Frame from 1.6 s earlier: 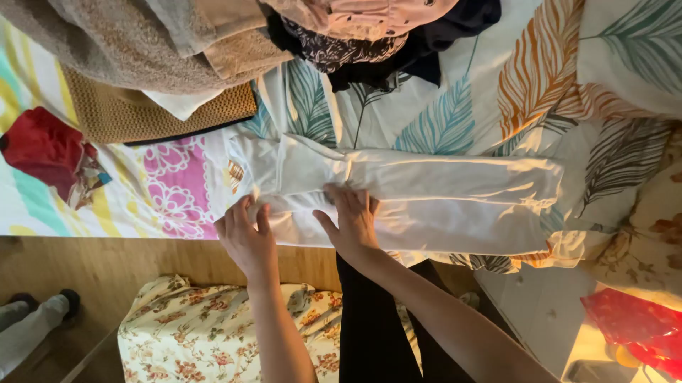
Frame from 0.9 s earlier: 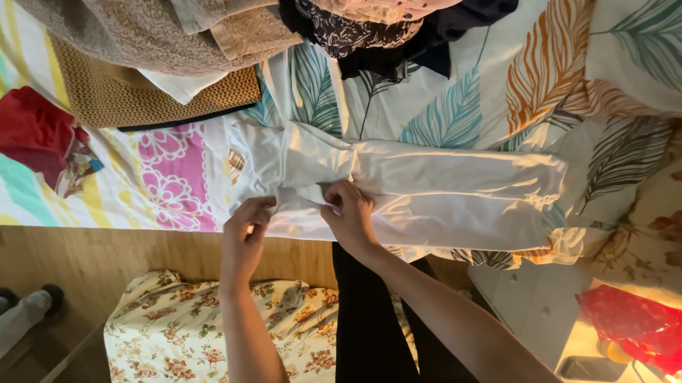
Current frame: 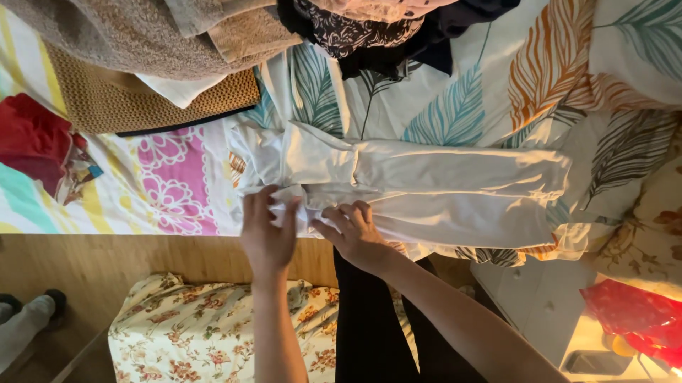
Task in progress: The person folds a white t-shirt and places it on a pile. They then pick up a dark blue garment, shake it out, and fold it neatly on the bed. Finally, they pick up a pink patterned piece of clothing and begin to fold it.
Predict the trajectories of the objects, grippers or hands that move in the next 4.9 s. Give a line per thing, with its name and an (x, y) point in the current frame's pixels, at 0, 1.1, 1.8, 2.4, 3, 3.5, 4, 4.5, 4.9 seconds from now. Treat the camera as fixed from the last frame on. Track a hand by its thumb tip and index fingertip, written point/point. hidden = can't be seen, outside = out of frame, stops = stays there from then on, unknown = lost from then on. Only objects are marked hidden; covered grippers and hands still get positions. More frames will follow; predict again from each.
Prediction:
white t-shirt: (396, 191) (401, 192) (397, 185) (377, 186) (444, 189) (398, 187) (375, 159) (385, 172) (374, 162)
left hand: (297, 198)/(279, 189) (270, 220)/(261, 213) (252, 193)/(235, 184) (514, 245)/(524, 208) (580, 265)/(612, 232) (420, 241)/(418, 230) (360, 168)/(323, 152) (373, 166)/(343, 141) (373, 200)/(354, 179)
right hand: (334, 237)/(313, 222) (305, 247)/(309, 213) (355, 226)/(363, 215) (504, 173)/(531, 154) (620, 176)/(627, 171) (440, 146)/(445, 143) (386, 195)/(390, 166) (434, 169)/(454, 157) (449, 165)/(454, 171)

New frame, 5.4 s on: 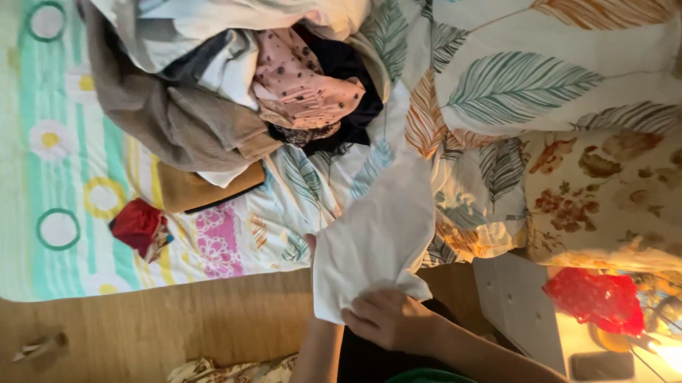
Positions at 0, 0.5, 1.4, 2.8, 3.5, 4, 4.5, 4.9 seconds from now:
white t-shirt: (375, 243) (378, 276) (374, 190) stops
left hand: (316, 235)/(354, 225) (361, 264)/(373, 253) (348, 208)/(355, 210) (348, 185)/(341, 186) (347, 187)/(341, 186) (345, 191)/(338, 190) (350, 186)/(336, 189) (348, 199)/(345, 207)
right hand: (362, 325)/(347, 311) (425, 287)/(419, 269) (409, 199)/(409, 196) (408, 183)/(412, 183) (405, 179)/(409, 178) (409, 177)/(415, 176) (393, 177)/(399, 170) (397, 199)/(393, 194)

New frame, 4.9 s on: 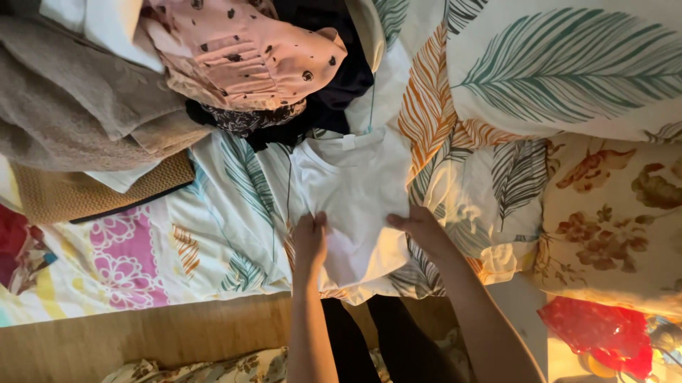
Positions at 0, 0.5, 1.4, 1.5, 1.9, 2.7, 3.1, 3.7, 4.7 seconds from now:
white t-shirt: (352, 204) (355, 199) (348, 200) (347, 199) (289, 222) outside outside outside outside
stack of folded clothes with brown knit top: (98, 194) (98, 194) (98, 194) (98, 194) (98, 194) (98, 194) (47, 206) (99, 213) (87, 271)
left hand: (321, 215)/(316, 224) (328, 215)/(318, 215) (305, 228)/(299, 235) (309, 228)/(300, 229) (316, 227)/(309, 223) (90, 200)/(83, 193) (106, 214)/(120, 222) (90, 274)/(88, 263) (102, 249)/(79, 246)
right hand: (389, 221)/(384, 211) (403, 210)/(394, 201) (398, 226)/(394, 227) (398, 226)/(392, 226) (391, 224)/(390, 214) (198, 178)/(205, 158) (207, 204)/(216, 183) (210, 270)/(219, 262) (193, 230)/(222, 204)

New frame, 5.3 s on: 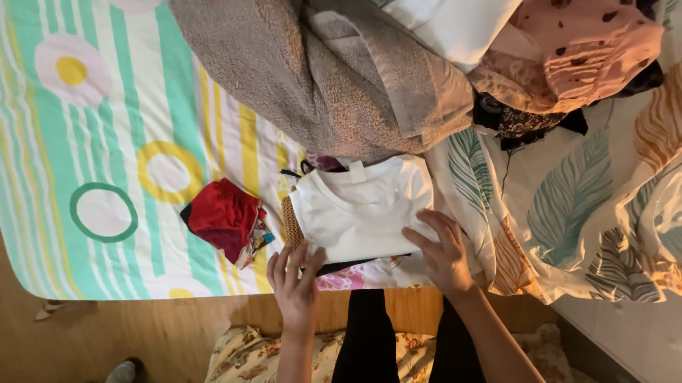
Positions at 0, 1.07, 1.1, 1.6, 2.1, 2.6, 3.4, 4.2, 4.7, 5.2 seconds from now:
white t-shirt: (362, 211) (359, 227) (354, 230) (390, 231) hidden hidden hidden hidden hidden hidden
dark blue garment: (647, 79) (647, 79) (647, 79) (647, 79) (647, 79) (554, 39) hidden hidden hidden hidden
stack of folded clothes with brown knit top: (296, 229) (336, 181) (335, 181) (388, 161) hidden hidden hidden hidden hidden hidden
left hand: (315, 264)/(322, 251) (314, 243)/(272, 228) (309, 246)/(266, 229) (316, 227)/(268, 211) (480, 171)/(463, 134) (535, 229)/(514, 200) unknown
right hand: (428, 247)/(406, 230) (397, 228)/(415, 207) (395, 232)/(412, 210) (405, 217)/(433, 186) (516, 140)/(528, 123) (538, 109)/(550, 90) unknown

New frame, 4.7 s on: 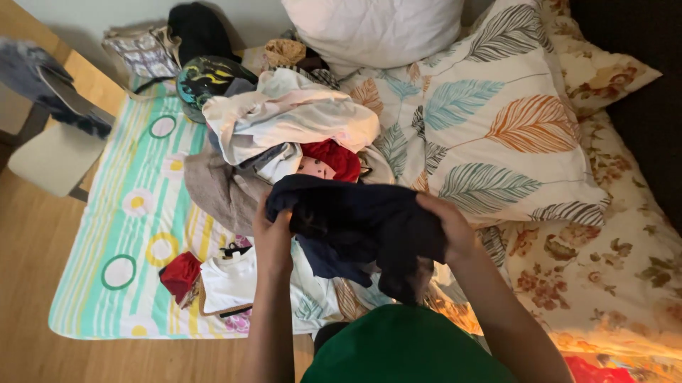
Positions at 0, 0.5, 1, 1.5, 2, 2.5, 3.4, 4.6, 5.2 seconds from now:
dark blue garment: (360, 229) (390, 216) (395, 201) (382, 219) (367, 215) (381, 223) (380, 224) (381, 243) (376, 239)
left hand: (289, 209)/(286, 191) (387, 242)/(379, 217) (402, 239)/(390, 221) (371, 216)/(385, 206) (333, 201)/(339, 184) (381, 221)/(377, 223) (360, 213)/(351, 188) (367, 216)/(372, 214) (359, 213)/(361, 210)
right hand: (419, 200)/(406, 200) (421, 203)/(395, 177) (457, 200)/(400, 176) (403, 225)/(411, 197) (417, 202)/(414, 182) (390, 222)/(395, 198) (382, 248)/(393, 204) (407, 220)/(410, 200) (426, 207)/(418, 203)

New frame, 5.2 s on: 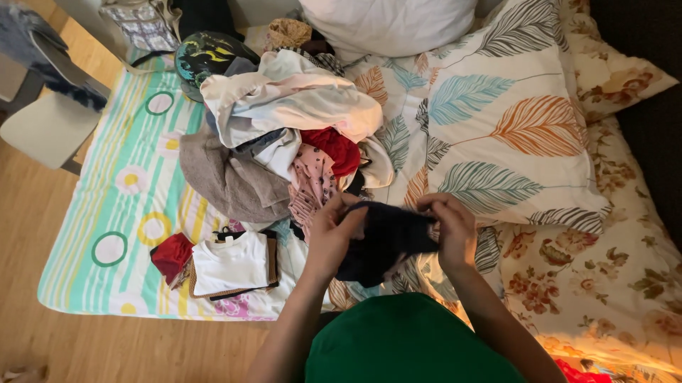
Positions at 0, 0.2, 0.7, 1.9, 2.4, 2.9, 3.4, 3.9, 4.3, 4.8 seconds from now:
dark blue garment: (379, 240) (374, 255) (395, 239) (372, 243) (363, 245) (399, 242) (386, 231) (370, 243) (358, 232) (374, 225)
left hand: (362, 210)/(364, 207) (384, 220)/(385, 215) (354, 223)/(353, 210) (360, 230)/(363, 216) (348, 219)/(355, 214) (381, 238)/(378, 214) (372, 241)/(366, 221) (362, 214)/(375, 214) (332, 202)/(358, 204) (322, 216)/(309, 203)
right hand: (431, 208)/(422, 203) (395, 228)/(391, 203) (419, 221)/(410, 201) (390, 248)/(392, 231) (400, 234)/(400, 220) (415, 231)/(400, 214) (422, 227)/(413, 212) (401, 229)/(405, 216) (389, 235)/(382, 234) (446, 203)/(440, 183)

